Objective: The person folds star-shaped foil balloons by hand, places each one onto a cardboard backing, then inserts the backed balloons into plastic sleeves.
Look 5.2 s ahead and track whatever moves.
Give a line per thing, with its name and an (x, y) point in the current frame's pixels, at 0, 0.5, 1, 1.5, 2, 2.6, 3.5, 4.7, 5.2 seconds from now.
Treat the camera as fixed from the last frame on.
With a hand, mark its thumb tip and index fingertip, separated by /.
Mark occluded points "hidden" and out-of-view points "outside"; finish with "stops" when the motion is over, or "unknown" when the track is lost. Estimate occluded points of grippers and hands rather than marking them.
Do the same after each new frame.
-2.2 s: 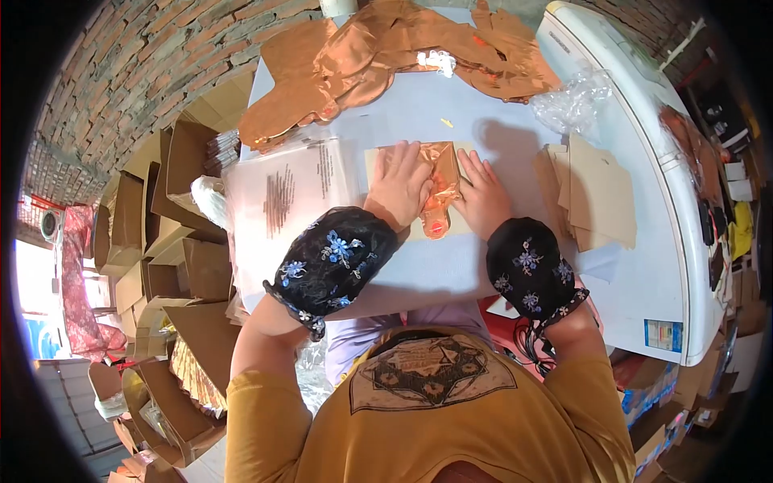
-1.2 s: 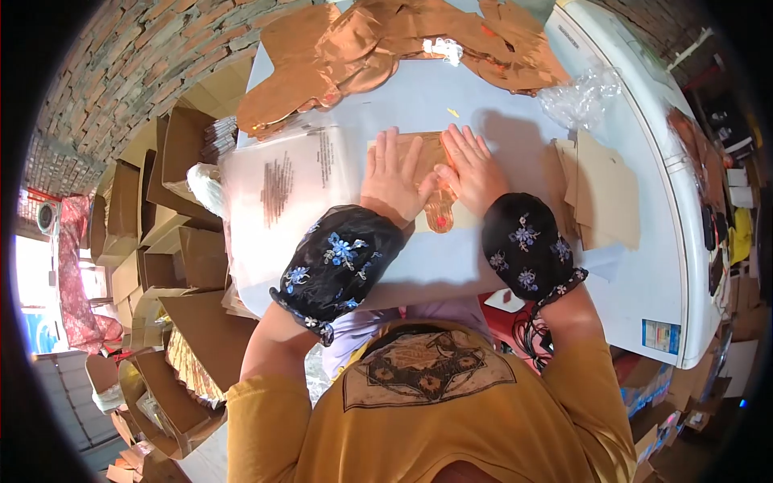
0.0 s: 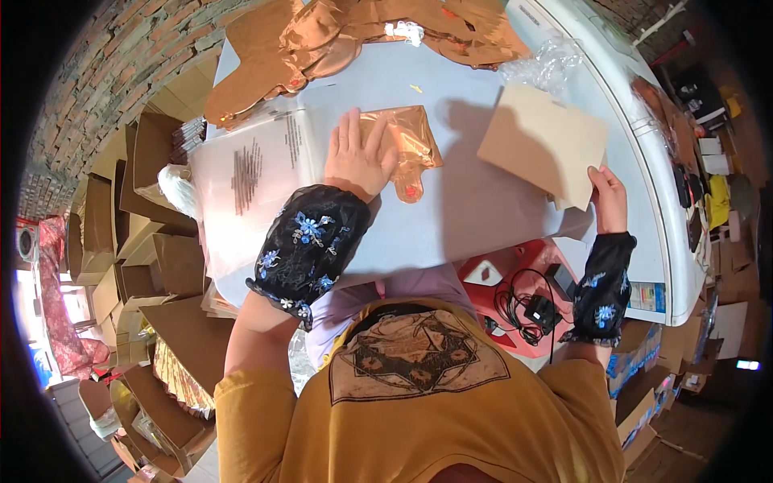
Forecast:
folded copper foil balloon: (396, 141) (397, 141) (390, 142) (395, 143) (389, 143) (409, 141) (517, 162) (417, 171) (419, 171)
tan cardboard backing sheet: (543, 142) (538, 138) (538, 138) (538, 138) (538, 138) (538, 138) (497, 146) (410, 174) (410, 174)
clear plastic sleeve with printed warning: (260, 174) (260, 174) (260, 174) (260, 174) (290, 176) (362, 149) (263, 173) stops
right hand: (588, 170)/(582, 164) (447, 186)/(435, 159) (408, 165)/(420, 161) (401, 184)/(402, 177) (395, 187)/(406, 176) (396, 165)/(404, 163) (540, 178)/(533, 185) (442, 194)/(434, 200) (456, 170)/(459, 168)

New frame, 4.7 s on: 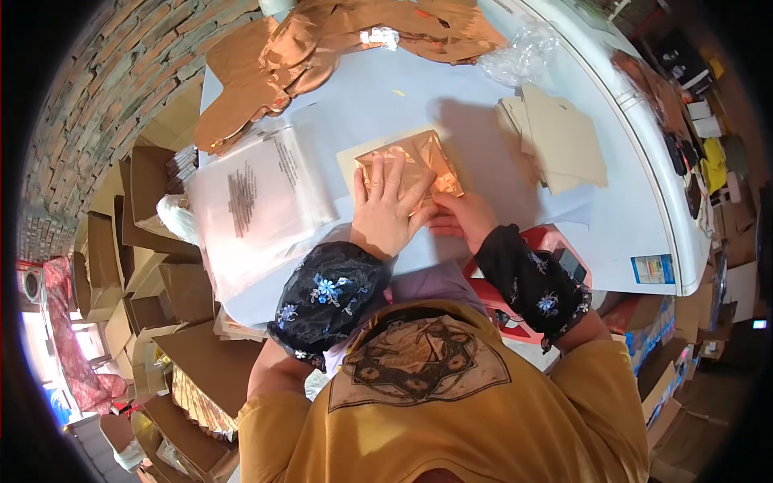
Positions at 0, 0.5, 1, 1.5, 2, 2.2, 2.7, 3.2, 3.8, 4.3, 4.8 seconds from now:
left hand: (430, 211)/(431, 172) (433, 212)/(433, 173) (430, 209)/(431, 171) (430, 209)/(433, 174) (430, 209)/(436, 177) (428, 210)/(436, 179) (429, 209)/(434, 177) (428, 210)/(434, 179) (444, 192)/(435, 175) (448, 197)/(442, 165) (449, 196)/(451, 162)
right hand: (435, 193)/(429, 200) (447, 167)/(449, 165) (424, 141)/(433, 141) (419, 140)/(432, 147) (421, 142)/(429, 144) (433, 142)/(439, 142) (447, 165)/(446, 166) (441, 168)/(442, 166) (444, 164)/(449, 160) (452, 171)/(447, 160) (424, 140)/(428, 135)

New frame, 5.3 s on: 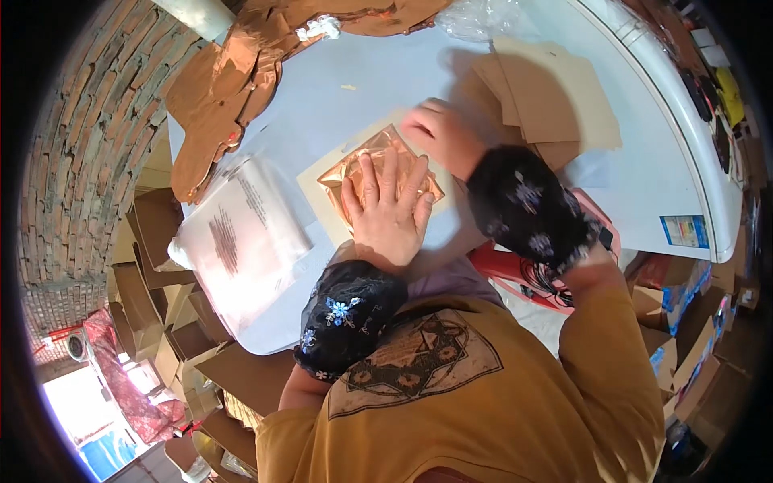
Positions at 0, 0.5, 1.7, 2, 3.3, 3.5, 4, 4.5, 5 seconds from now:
left hand: (425, 197)/(421, 158) (427, 194)/(411, 153) (426, 193)/(403, 152) (434, 201)/(407, 153) (397, 192)/(392, 160) stops
right hand: (411, 138)/(412, 132) (441, 184)/(435, 187) (424, 182)/(424, 179) (419, 166)/(414, 181) (428, 176)/(430, 161) (421, 164)/(423, 151) (413, 156)/(420, 150) (408, 156)/(419, 152) (412, 178)/(418, 171)

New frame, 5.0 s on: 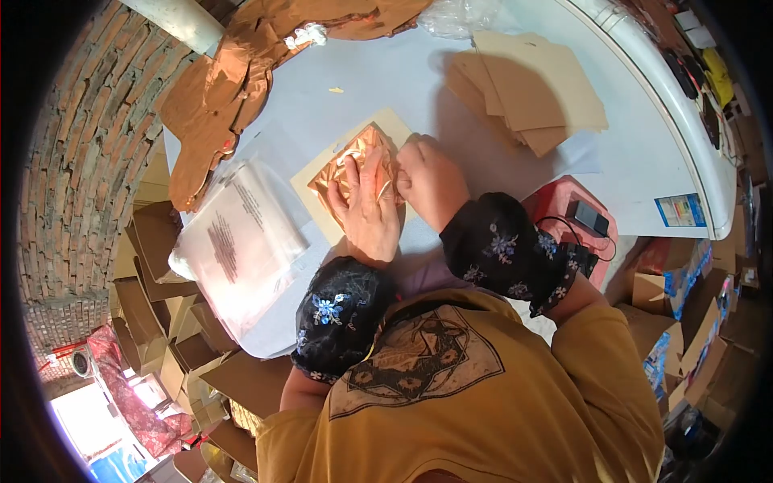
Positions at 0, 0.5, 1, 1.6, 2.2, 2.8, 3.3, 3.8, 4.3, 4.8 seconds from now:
left hand: (387, 186)/(381, 154) (386, 187)/(380, 154) (397, 188)/(391, 154) (399, 185)/(395, 154) (402, 187)/(377, 147) (404, 186)/(373, 146) (402, 187)/(373, 147) (400, 183)/(374, 146) (403, 184)/(392, 151) (413, 190)/(396, 158)
right hand: (401, 173)/(407, 166) (406, 196)/(401, 187) (416, 209)/(411, 199) (422, 222)/(413, 198) (407, 161)/(411, 158) (405, 159)/(410, 158) (394, 167)/(406, 168) (396, 169)/(411, 172) (401, 169)/(419, 160) (367, 166)/(352, 145)

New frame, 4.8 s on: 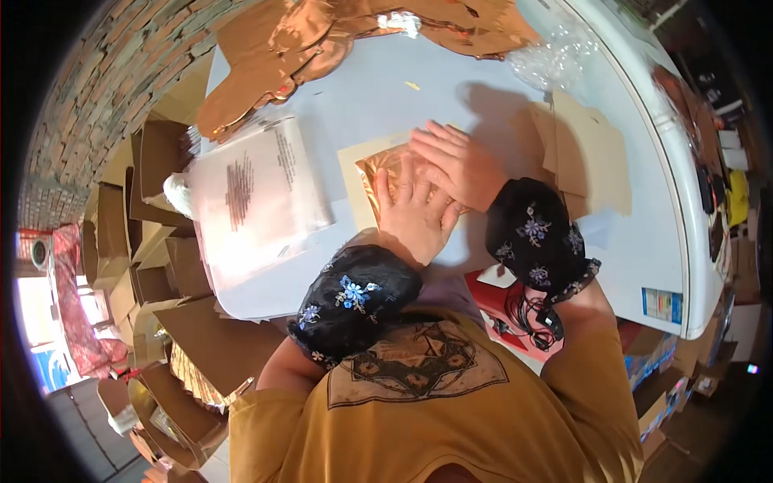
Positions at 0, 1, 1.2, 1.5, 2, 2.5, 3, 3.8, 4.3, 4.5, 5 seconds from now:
small white adhesive tab: hidden hidden hidden hidden hidden hidden hidden (393, 27) (381, 27) (350, 64) hidden
left hand: (454, 207)/(449, 172) (458, 211)/(455, 173) (454, 209)/(451, 172) (393, 181)/(388, 150) (401, 194)/(379, 154) (400, 193)/(379, 153) (311, 177)/(315, 149) (386, 35)/(385, 29) (373, 25)/(365, 24) (347, 67)/(339, 63) (354, 157)/(357, 149)
right hand: (427, 169)/(420, 144) (455, 167)/(442, 133) (449, 170)/(435, 145) (425, 191)/(424, 155) (420, 196)/(421, 159) stops

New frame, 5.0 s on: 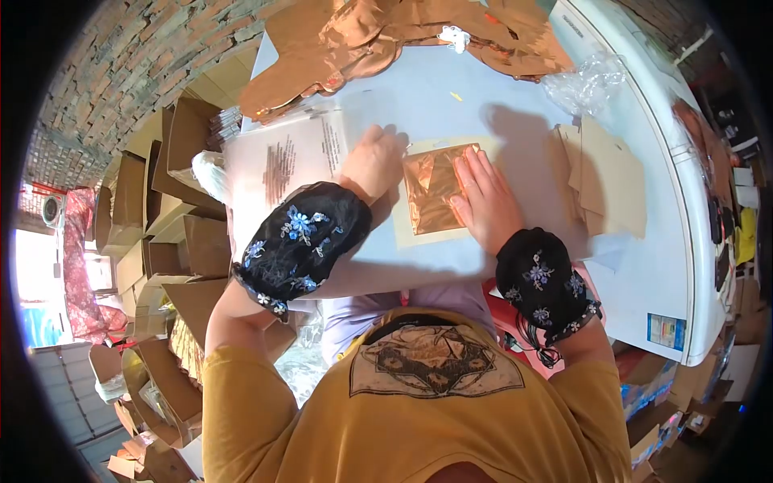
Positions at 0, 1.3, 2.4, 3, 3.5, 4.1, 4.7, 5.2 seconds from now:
folded copper foil balloon: (443, 190) hidden (447, 191) (454, 236) (453, 236) (465, 238) (466, 244) (494, 242)
tan cardboard backing sheet: (443, 191) (443, 191) (443, 191) (453, 239) (453, 239) (465, 240) (464, 247) (489, 245)
clear plastic sleeve with printed warning: (294, 167) (294, 167) (294, 167) (294, 167) (294, 167) (294, 167) (294, 167) (323, 167)
left hand: (398, 154)/(400, 147) (425, 150)/(422, 150) (436, 168)/(452, 140) (442, 211)/(441, 188) (441, 207)/(449, 188) (448, 216)/(461, 191) (434, 213)/(431, 196) (371, 180)/(366, 159)

